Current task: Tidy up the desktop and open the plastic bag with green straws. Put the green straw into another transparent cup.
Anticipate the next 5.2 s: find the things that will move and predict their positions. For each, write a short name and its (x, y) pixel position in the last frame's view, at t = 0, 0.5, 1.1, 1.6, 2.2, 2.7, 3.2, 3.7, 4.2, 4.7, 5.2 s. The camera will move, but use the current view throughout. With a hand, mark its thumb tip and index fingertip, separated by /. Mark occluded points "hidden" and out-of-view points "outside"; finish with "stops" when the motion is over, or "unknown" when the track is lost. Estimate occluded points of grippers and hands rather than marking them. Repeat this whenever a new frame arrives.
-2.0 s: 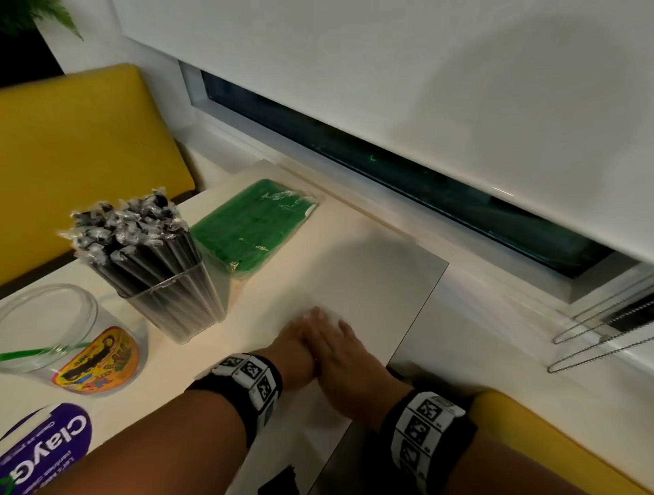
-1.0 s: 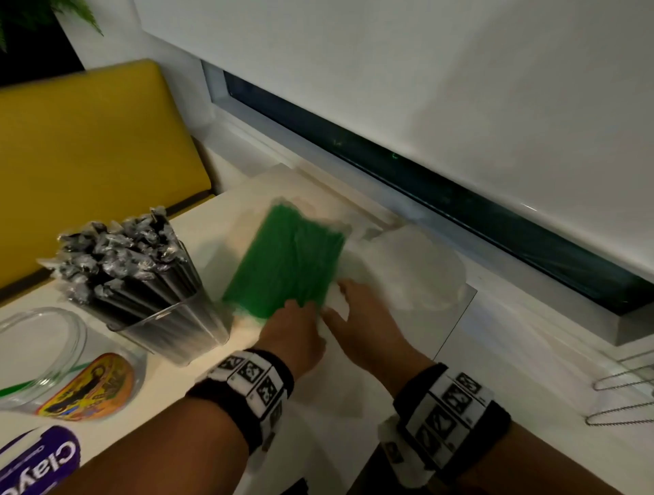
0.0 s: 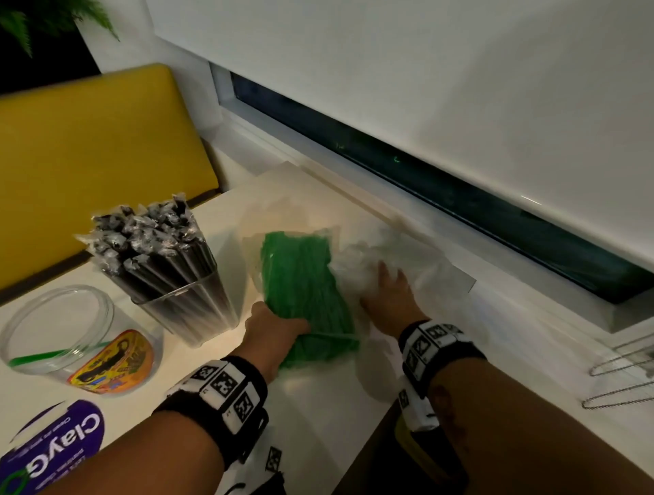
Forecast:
clear plastic bag of green straws: (305, 294) (309, 291) (302, 371) (248, 457) outside (171, 492) outside outside outside (193, 444) (176, 456)
empty translucent plastic bag: (393, 270) (420, 277) (384, 286) (338, 330) stops
left hand: (318, 323)/(283, 308) (305, 363)/(331, 317) (269, 409)/(251, 337) (262, 357)/(250, 322) (211, 389)/(194, 397) (124, 447)/(115, 438) (192, 435)/(197, 429) (198, 454)/(211, 354) (168, 405)/(182, 404) (176, 396)/(178, 375) (174, 381)/(155, 370)
right hand: (361, 296)/(383, 263) (362, 294)/(358, 289) (396, 283)/(403, 276) (271, 344)/(271, 336) (244, 349)/(230, 367) (288, 336)/(268, 344) (200, 464)/(216, 476) (190, 462)/(185, 424) (210, 398)/(200, 372) (234, 352)/(233, 310) (237, 448)/(260, 407)

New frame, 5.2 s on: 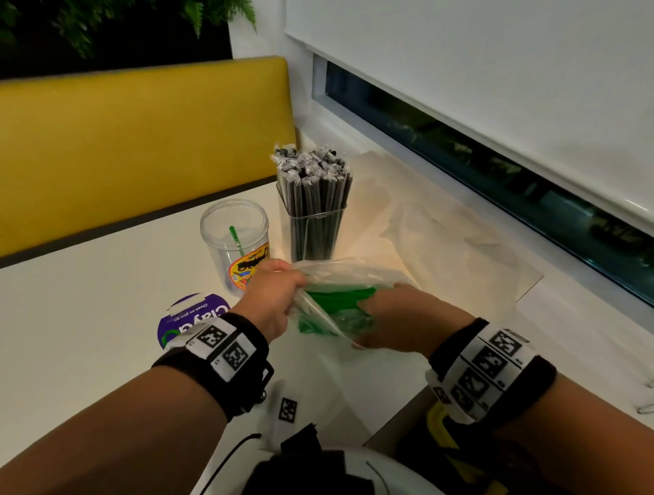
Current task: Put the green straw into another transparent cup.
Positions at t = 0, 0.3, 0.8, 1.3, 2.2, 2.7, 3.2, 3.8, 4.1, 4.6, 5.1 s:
clear plastic bag of green straws: (342, 304) (344, 314) (350, 308) (332, 316) (309, 318) (309, 318) (309, 318) (309, 318) (355, 312) (352, 318) (356, 313)
round transparent cup with orange label: (236, 245) (236, 245) (236, 245) (236, 245) (252, 256) (246, 255) (247, 258) (243, 254) stops
bunch of green straws: hidden hidden hidden (334, 263) (243, 151) (256, 154) (234, 209) (238, 216) stops
left hand: (305, 282)/(295, 270) (299, 328)/(306, 281) (287, 301)/(289, 302) (290, 298)/(287, 296) (217, 218)/(222, 205) (209, 223)/(215, 206) (217, 210)/(239, 209) (212, 176)/(204, 158) (326, 316)/(322, 273) (305, 322)/(305, 296) (296, 293)/(303, 297)
right hand: (351, 337)/(363, 319) (323, 321)/(327, 314) (302, 300)/(309, 301) (308, 270)/(305, 246) (211, 129)/(225, 129) (230, 129)/(243, 125) (198, 197)/(243, 152) (299, 234)/(297, 246) (335, 324)/(337, 316) (316, 338)/(320, 315) (322, 314)/(324, 311)

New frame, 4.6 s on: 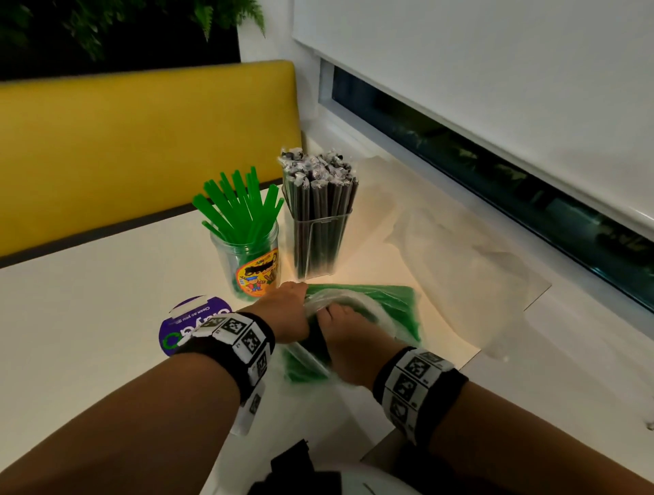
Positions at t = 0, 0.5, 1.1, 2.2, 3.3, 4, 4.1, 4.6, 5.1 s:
clear plastic bag of green straws: (356, 325) (360, 319) (347, 326) (330, 332) (330, 332) (360, 320) (360, 321) (356, 322) (348, 327)
bunch of green straws: (243, 219) (243, 219) (243, 219) (229, 213) hidden hidden hidden hidden hidden
bunch of green straws: hidden (326, 317) (327, 302) (246, 123) hidden hidden hidden hidden hidden
left hand: (307, 327)/(308, 300) (298, 298)/(306, 302) (299, 324)/(311, 309) (258, 236)/(235, 213) (269, 250)/(232, 241) (321, 311)/(321, 293) (316, 307)/(319, 289) (302, 300)/(301, 299) (293, 309)/(296, 308)
right hand: (318, 344)/(323, 320) (325, 319)/(327, 317) (333, 312)/(327, 306) (214, 112)/(226, 109) (208, 162)/(204, 131) (309, 326)/(314, 311) (304, 328)/(313, 309) (306, 324)/(316, 308) (308, 330)/(306, 316)

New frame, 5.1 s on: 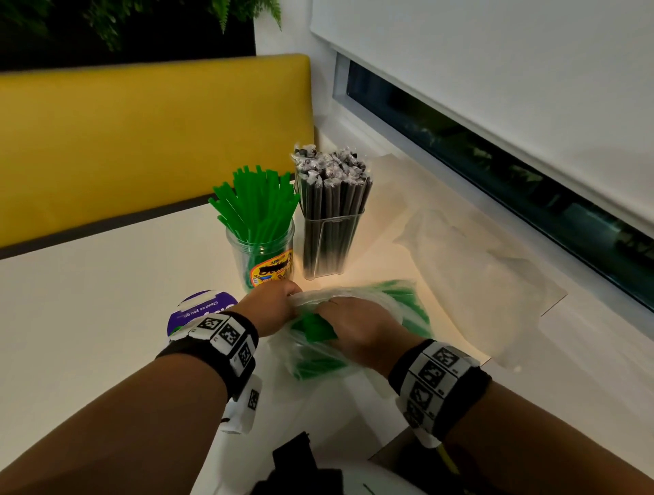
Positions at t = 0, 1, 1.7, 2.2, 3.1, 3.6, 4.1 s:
clear plastic bag of green straws: (356, 329) (328, 337) (328, 337) (331, 335) (357, 320) (343, 331) (331, 338)
bunch of green straws: (322, 327) (268, 114) hidden hidden hidden hidden hidden
bunch of green straws: hidden hidden hidden hidden (324, 312) (325, 283) (339, 157)
left hand: (301, 308)/(304, 307) (288, 241)/(228, 194) (285, 236)/(248, 204) (289, 312)/(264, 319) (291, 301)/(296, 306) (285, 301)/(286, 310) (275, 241)/(200, 189)
right hand: (315, 330)/(314, 316) (233, 92)/(246, 97) (214, 187)/(217, 134) (319, 307)/(329, 321) (332, 319)/(329, 312) (317, 301)/(309, 288) (308, 127)/(314, 124)

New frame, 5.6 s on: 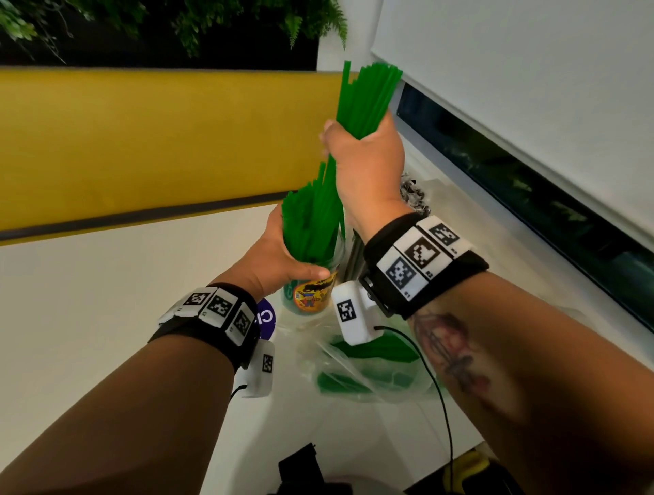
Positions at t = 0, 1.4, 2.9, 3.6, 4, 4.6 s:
clear plastic bag of green straws: (370, 365) (370, 365) (391, 344) (392, 351) stops
bunch of green straws: (349, 153) (327, 175) hidden hidden hidden hidden
left hand: (328, 273)/(301, 205) (335, 257)/(296, 203) (335, 337)/(311, 338) (360, 336)/(354, 340) (353, 319)/(355, 321) (367, 342)/(366, 320)
right hand: (325, 120)/(337, 119) (300, 168)/(325, 151) (355, 355)/(353, 329) (367, 353)/(373, 339) (379, 348)/(381, 327) (385, 329)/(377, 321)

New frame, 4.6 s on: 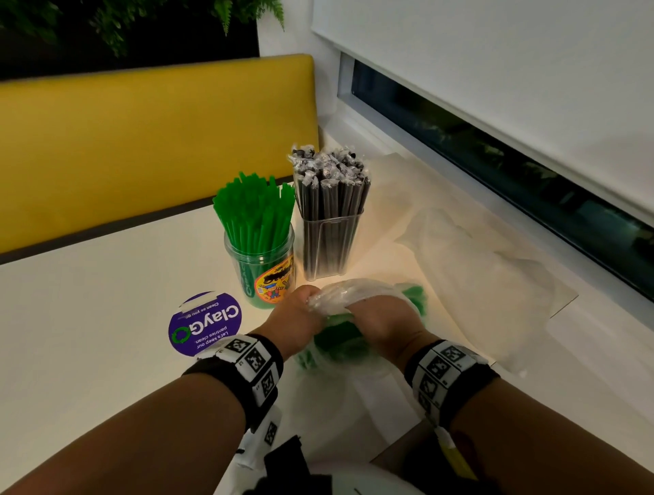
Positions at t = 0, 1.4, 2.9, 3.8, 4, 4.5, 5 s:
clear plastic bag of green straws: (358, 327) (364, 326) (305, 335) stops
bunch of green straws: (345, 333) (345, 330) (389, 136) (279, 173) (281, 140) (276, 113) (288, 137)
left hand: (330, 320)/(328, 299) (327, 332)/(322, 321) (278, 264)/(228, 243) (288, 257)/(218, 187) (280, 260)/(216, 192) (275, 246)/(238, 204) (270, 241)/(233, 203)
right hand: (347, 305)/(340, 299) (350, 341)/(342, 340) (361, 100)/(378, 84) (258, 158)/(267, 154) (257, 121)/(265, 121) (255, 88)/(262, 92) (269, 116)/(280, 113)

